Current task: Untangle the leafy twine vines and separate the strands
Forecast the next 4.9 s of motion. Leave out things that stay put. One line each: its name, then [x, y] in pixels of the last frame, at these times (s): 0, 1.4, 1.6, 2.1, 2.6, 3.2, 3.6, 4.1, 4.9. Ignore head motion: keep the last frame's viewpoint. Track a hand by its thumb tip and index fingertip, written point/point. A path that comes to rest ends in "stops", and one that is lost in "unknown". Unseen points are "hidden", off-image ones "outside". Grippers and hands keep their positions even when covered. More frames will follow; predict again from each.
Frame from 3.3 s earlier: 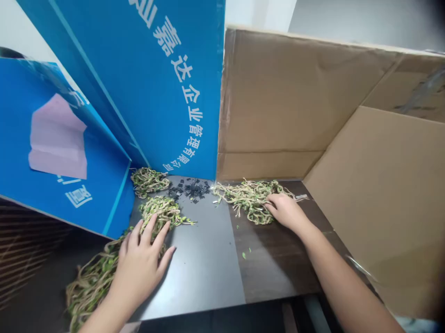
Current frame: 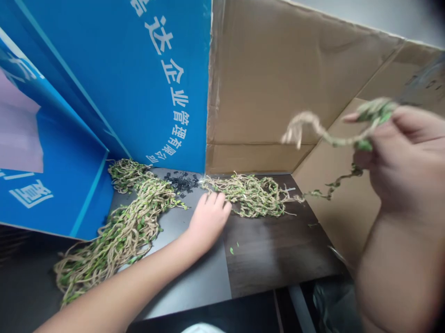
leafy twine strand: [362, 139] [242, 218] [239, 216] [252, 210] [235, 216] [240, 210] [251, 210] stops
left hand: [228, 216]/[226, 212] [228, 223]/[231, 224] [226, 222]/[229, 224] [224, 224]/[230, 221] [220, 220]/[226, 214] [214, 209]/[215, 212] [219, 218]/[216, 215] [218, 214]/[218, 215] [218, 216]/[217, 221]
right hand: [346, 131]/[333, 128] [246, 208]/[247, 216] unknown

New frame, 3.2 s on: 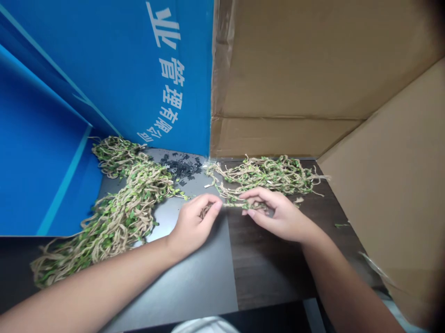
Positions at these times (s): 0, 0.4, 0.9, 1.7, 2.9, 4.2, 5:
leafy twine strand: [252, 205] [265, 207] [266, 209] [266, 209] [267, 208] [266, 210] [265, 212]
left hand: [218, 203]/[220, 207] [224, 217]/[221, 214] [223, 211]/[223, 212] [223, 212]/[222, 218] [225, 216]/[224, 221] [223, 214]/[221, 221] [222, 213]/[221, 222]
right hand: [250, 211]/[241, 202] [241, 211]/[237, 210] [233, 210]/[229, 210] [232, 211]/[229, 213] [232, 216]/[231, 221] [231, 216]/[231, 219] [233, 213]/[234, 218]

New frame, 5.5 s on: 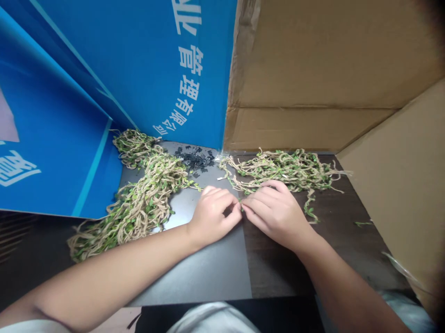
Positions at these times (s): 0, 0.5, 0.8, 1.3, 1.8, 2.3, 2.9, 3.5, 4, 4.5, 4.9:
leafy twine strand: [282, 203] [283, 203] [281, 202] [282, 203] [271, 206] [272, 205] [263, 193] [257, 195] [278, 195] [275, 195] [275, 207]
left hand: [238, 204]/[235, 211] [237, 204]/[236, 211] [236, 203]/[235, 209] [235, 202]/[234, 209] [234, 201]/[234, 208] [235, 203]/[234, 209] [236, 202]/[235, 209] [231, 195]/[231, 199] [233, 192]/[221, 209] [218, 181]/[220, 191] [245, 220]/[242, 220]
right hand: [247, 205]/[245, 210] [248, 204]/[249, 211] [249, 205]/[250, 210] [246, 203]/[242, 204] [244, 210]/[250, 210] [246, 208]/[258, 215] [259, 185]/[255, 188] [246, 205]/[242, 196] [281, 186]/[279, 188] [283, 194]/[282, 191] [251, 205]/[247, 205]

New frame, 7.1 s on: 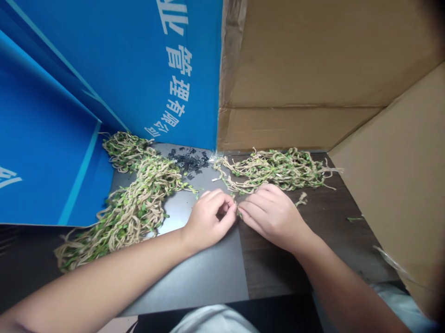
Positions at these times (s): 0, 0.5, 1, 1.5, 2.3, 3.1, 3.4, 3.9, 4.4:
leafy twine strand: [263, 207] [261, 209] [261, 207] [261, 208] [260, 210] [248, 207] [245, 212] [247, 208] [259, 200]
right hand: [241, 209]/[245, 215] [246, 207]/[247, 214] [241, 208]/[239, 209] [246, 203]/[247, 209] [243, 211]/[246, 213] [253, 202]/[254, 209] [243, 211]/[246, 216] [254, 209]/[237, 191] [273, 189]/[270, 196]

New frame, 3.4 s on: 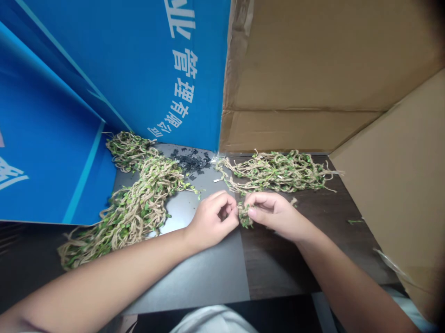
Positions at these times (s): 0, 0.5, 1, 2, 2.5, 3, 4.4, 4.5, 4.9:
leafy twine strand: [248, 213] [249, 209] [262, 201] [248, 209] [261, 206] [236, 208] [246, 220] stops
left hand: [235, 210]/[233, 215] [235, 210]/[232, 216] [232, 210]/[231, 215] [233, 218]/[231, 219] [228, 206]/[221, 210] [197, 202]/[189, 203] [238, 220]/[236, 224] [238, 219]/[236, 223] [235, 212]/[234, 218]
right hand: [246, 212]/[249, 217] [257, 210]/[239, 191] [277, 190]/[273, 198] [252, 217]/[244, 181] [280, 213]/[288, 216] [268, 211]/[267, 215] [246, 220]/[250, 227] [246, 220]/[253, 229] [250, 211]/[251, 216]

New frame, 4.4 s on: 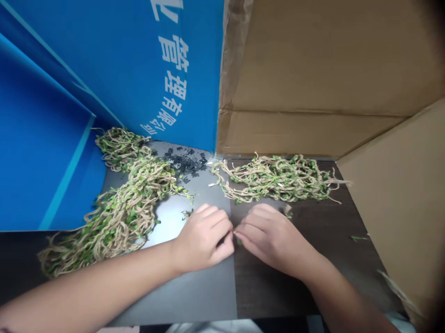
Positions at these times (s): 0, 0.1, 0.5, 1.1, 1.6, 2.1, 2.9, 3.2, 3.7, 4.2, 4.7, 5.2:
leafy twine strand: [238, 233] [236, 235] [239, 236] [240, 234] [238, 234] [240, 234] [243, 235] [243, 236] [245, 238] [237, 231] [237, 226] [240, 217]
left hand: [230, 233]/[228, 237] [230, 232]/[227, 236] [227, 225]/[225, 231] [224, 217]/[222, 223] [224, 217]/[222, 224] [223, 216]/[222, 223] [223, 217]/[221, 224] [223, 216]/[221, 224] [223, 217]/[221, 224] [223, 213]/[221, 222] [233, 220]/[228, 216] [223, 217]/[228, 219]
right hand: [238, 235]/[242, 241] [238, 235]/[246, 244] [242, 226]/[244, 231] [238, 219]/[237, 223] [235, 222]/[230, 220] [239, 217]/[237, 222] [240, 224]/[243, 225] [234, 229]/[245, 230] [248, 228]/[244, 231] [233, 233]/[228, 230] [238, 228]/[231, 232] [261, 207]/[251, 208]

